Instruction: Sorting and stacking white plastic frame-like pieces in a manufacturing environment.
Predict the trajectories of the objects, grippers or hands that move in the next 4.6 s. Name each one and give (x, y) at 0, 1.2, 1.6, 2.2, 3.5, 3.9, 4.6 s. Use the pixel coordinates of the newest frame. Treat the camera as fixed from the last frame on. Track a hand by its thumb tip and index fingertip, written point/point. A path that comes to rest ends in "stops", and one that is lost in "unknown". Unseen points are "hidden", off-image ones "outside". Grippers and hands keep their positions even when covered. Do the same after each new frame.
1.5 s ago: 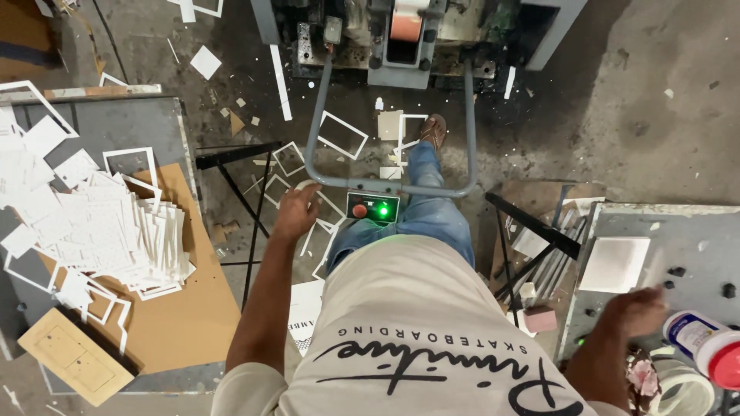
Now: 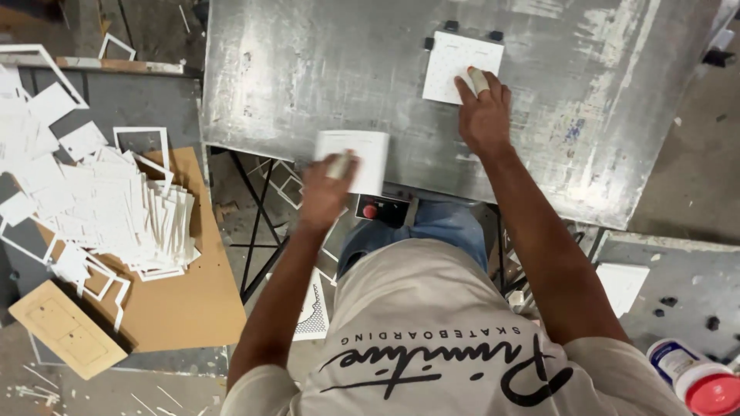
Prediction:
white square card: (462, 69) hidden hidden hidden (412, 170) (232, 151) hidden
white square card: (621, 287) (621, 287) (629, 298) (612, 289) (485, 100) (456, 72) hidden
left hand: (339, 183)/(353, 157) (334, 223)/(330, 207) (337, 211)/(336, 194) (344, 207)/(343, 191) (401, 195)/(418, 174) (247, 179)/(236, 150) (293, 214)/(283, 190)
right hand: (465, 104)/(458, 82) (586, 217)/(639, 210) (587, 297)/(612, 300) (576, 296)/(594, 295) (480, 134)/(478, 106) (453, 110)/(451, 80) unknown

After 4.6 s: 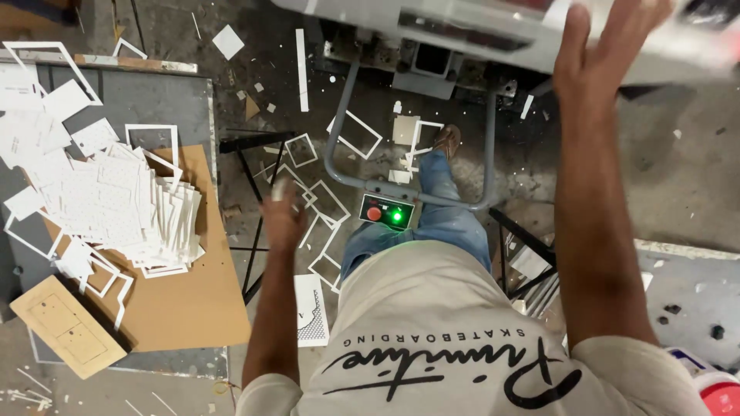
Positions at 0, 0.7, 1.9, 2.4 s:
white square card: hidden hidden (484, 82) (418, 166)
white square card: (623, 295) (622, 299) (678, 197) (482, 87)
left hand: (299, 208)/(290, 183) (322, 209)/(325, 195) (486, 147)/(479, 89) (400, 190)/(418, 172)

